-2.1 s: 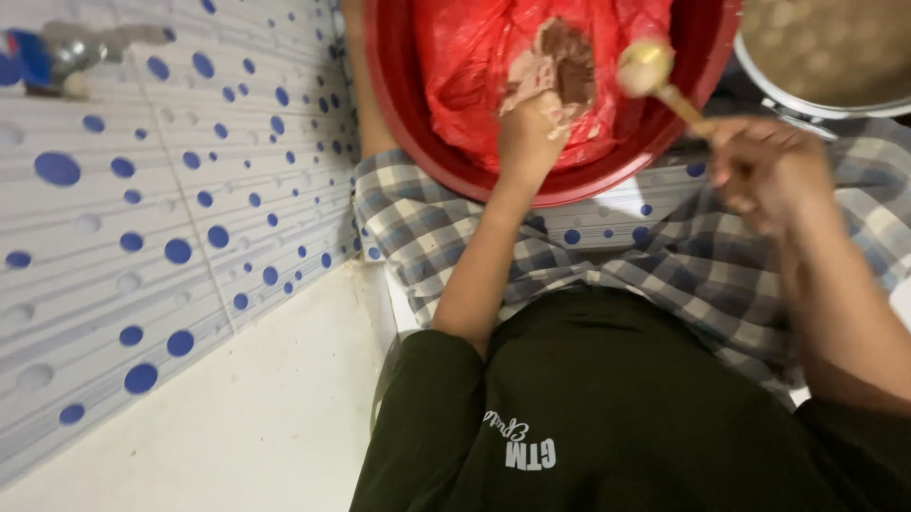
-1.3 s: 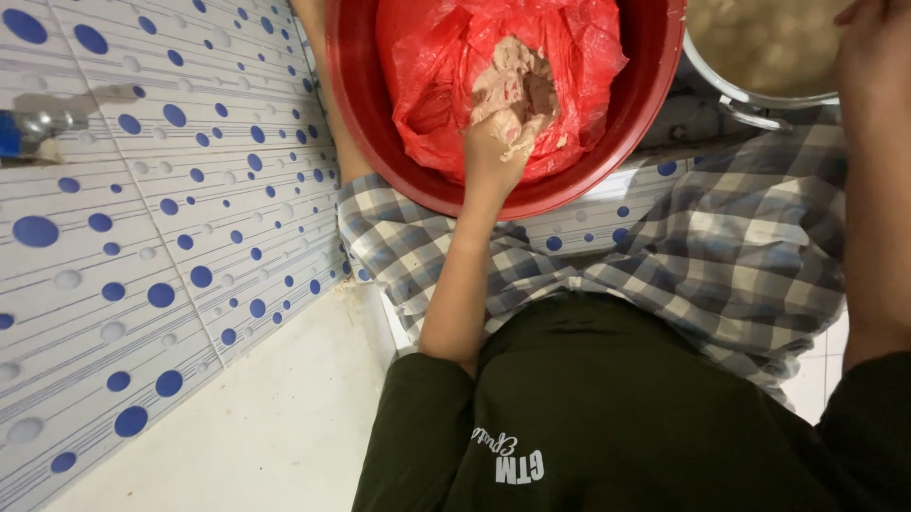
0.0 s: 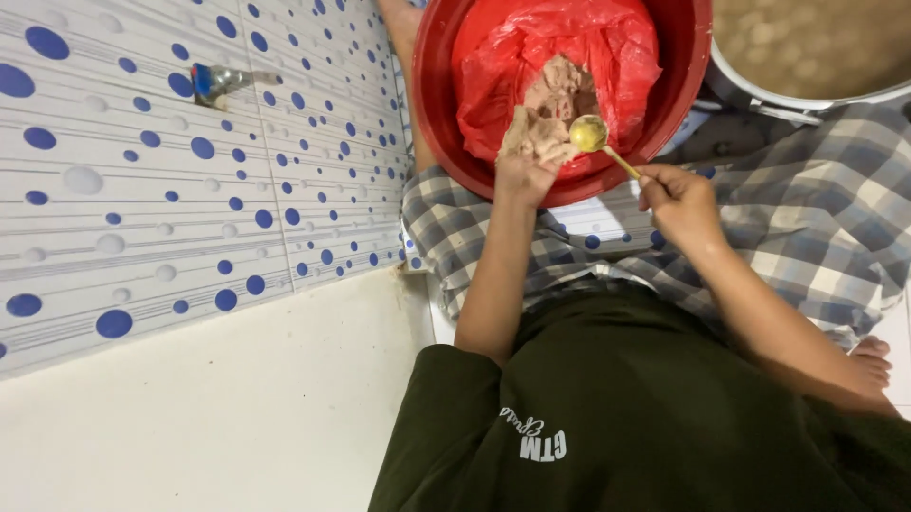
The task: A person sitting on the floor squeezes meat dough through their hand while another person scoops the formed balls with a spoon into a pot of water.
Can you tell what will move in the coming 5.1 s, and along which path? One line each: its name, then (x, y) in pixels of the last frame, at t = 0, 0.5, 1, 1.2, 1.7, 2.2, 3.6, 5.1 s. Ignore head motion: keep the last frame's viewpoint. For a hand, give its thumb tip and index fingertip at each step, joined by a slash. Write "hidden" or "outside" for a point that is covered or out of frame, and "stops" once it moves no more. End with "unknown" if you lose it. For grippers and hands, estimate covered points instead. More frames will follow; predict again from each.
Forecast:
gold metal spoon: (613, 155) (599, 173) (590, 179) (589, 181) (600, 161) (630, 125) (655, 118) (631, 112)
handful of meat dough: (541, 138) (550, 150) (540, 139) (540, 140) (557, 156) (536, 140) (561, 144) (564, 141)
left hand: (517, 93)/(537, 112) (534, 97)/(539, 125) (528, 113)/(535, 127) (533, 113)/(538, 125) (540, 115)/(564, 127) (536, 115)/(540, 111) (597, 139)/(587, 131) (600, 142)/(585, 116)
right hand: (645, 179)/(634, 171) (629, 193)/(617, 185) (621, 201)/(609, 195) (616, 202)/(605, 197) (634, 186)/(621, 176) (666, 157)/(655, 143) (676, 150)/(669, 138) (681, 150)/(666, 134)

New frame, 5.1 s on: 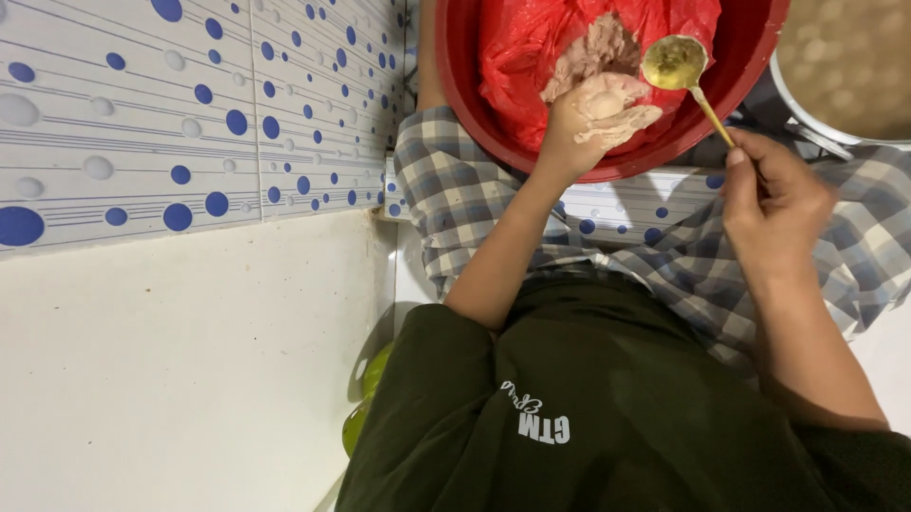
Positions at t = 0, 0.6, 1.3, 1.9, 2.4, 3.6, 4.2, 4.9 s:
gold metal spoon: (700, 97) (653, 112) (775, 100) (808, 75) (835, 55) (637, 170) (651, 157) (645, 157)
handful of meat dough: (609, 111) (604, 115) (591, 120) (586, 115) (596, 116) (591, 134) (596, 125) (589, 127)
small raw meatball: (605, 104) (597, 99) (741, 65) hidden hidden hidden hidden hidden
left hand: (649, 122)/(641, 88) (646, 113)/(635, 108) (599, 122)/(589, 129) (601, 118)/(577, 130) (628, 111)/(609, 96) (597, 77)/(597, 81) (572, 79)/(612, 76) (577, 94)/(594, 101)
right hand: (742, 153)/(730, 131) (702, 155)/(680, 133) (805, 146)/(798, 155) outside (867, 132)/(852, 137) (652, 221)/(648, 189) (688, 221)/(674, 183) (687, 209)/(670, 189)

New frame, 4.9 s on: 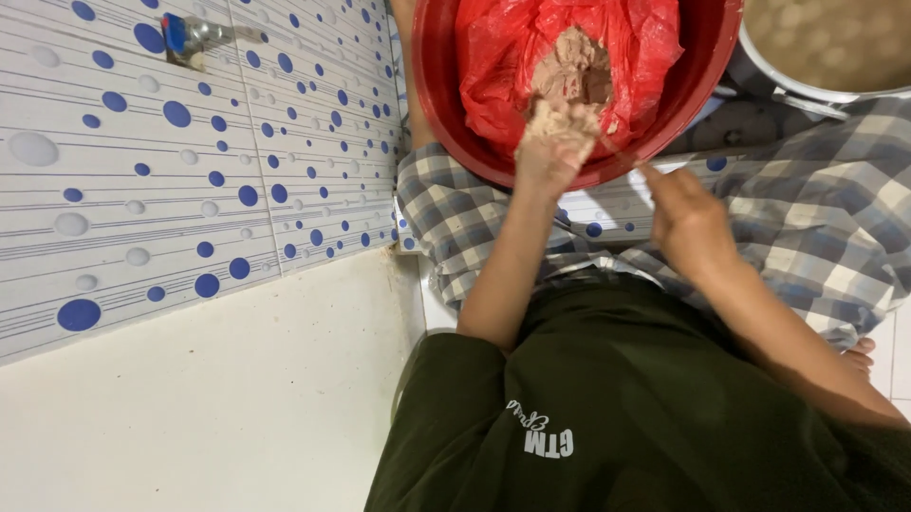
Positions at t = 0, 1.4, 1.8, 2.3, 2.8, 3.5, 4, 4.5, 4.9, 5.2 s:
gold metal spoon: (612, 146) (674, 111) (673, 113) (672, 113) (668, 114) (630, 161) (628, 175) (626, 157) (637, 144) (639, 130)
handful of meat dough: (562, 128) (582, 129) (580, 135) (590, 131) (585, 130) (580, 130) (604, 140) (589, 136) (569, 135) (573, 122)
left hand: (545, 100)/(562, 104) (561, 93)/(593, 136) (618, 130)/(604, 123) (616, 131)/(607, 113) (626, 140)/(609, 125) (582, 110)/(598, 117) (612, 148)/(592, 92) (572, 100)/(591, 124) (574, 96)/(587, 107) (567, 98)/(574, 78)
right hand: (664, 189)/(642, 172) (703, 146)/(692, 133) (702, 146)/(692, 135) (701, 146)/(691, 134) (700, 147)/(688, 135) (666, 198)/(650, 179) (659, 204)/(644, 185) (670, 198)/(650, 173) (698, 186)/(676, 168) (691, 186)/(674, 160)

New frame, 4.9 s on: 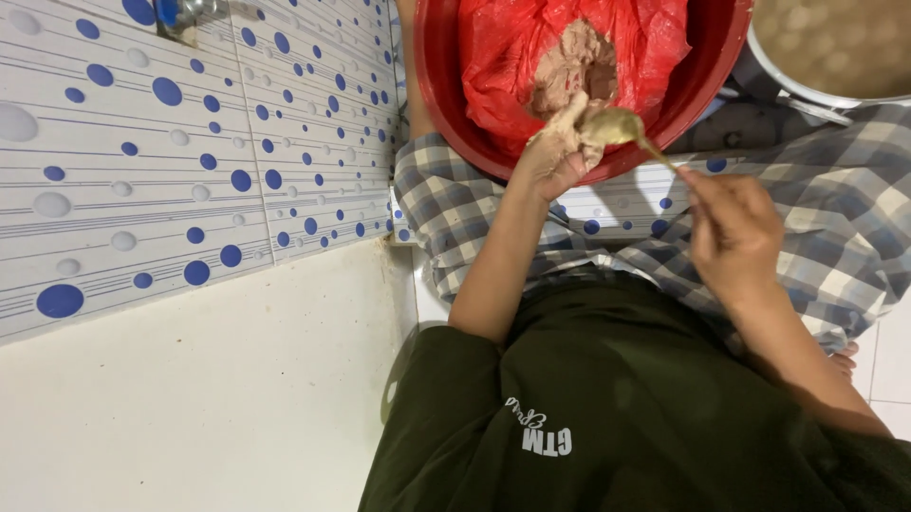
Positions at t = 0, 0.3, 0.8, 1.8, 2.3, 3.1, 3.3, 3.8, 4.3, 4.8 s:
gold metal spoon: (648, 146) (651, 133) (641, 132) (646, 166) (632, 170) (687, 131) stops
handful of meat dough: (576, 134) (580, 121) (584, 120) (602, 152) (587, 153) (589, 135) stops
left hand: (584, 95)/(596, 106) (576, 96)/(584, 75) (550, 89)/(583, 69) (582, 101)/(637, 136) (603, 120)/(611, 136) (622, 127)/(611, 116) (631, 144)/(597, 147) (604, 107)/(607, 136) (632, 145)/(625, 121) (610, 134)/(611, 133)
right hand: (707, 191)/(687, 173) (700, 192)/(685, 165) (680, 199)/(663, 163) (687, 194)/(665, 175) (716, 197)/(672, 182) (712, 170)/(705, 153) stops

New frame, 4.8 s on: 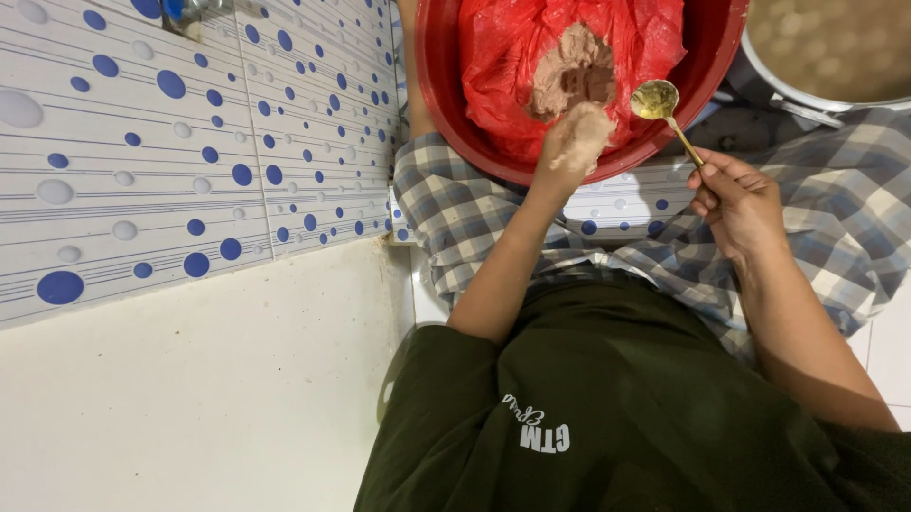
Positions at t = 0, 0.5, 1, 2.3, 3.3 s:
gold metal spoon: (676, 129) (676, 130) (678, 129) (650, 135) (620, 150)
left hand: (602, 133)/(603, 133) (627, 145)/(615, 124) (594, 122)/(598, 112) (623, 150)/(611, 120) (581, 144)/(578, 141)
right hand: (702, 165)/(692, 153) (701, 165)/(691, 153) (703, 165)/(694, 152) (702, 177)/(685, 158) (661, 175)/(643, 163)

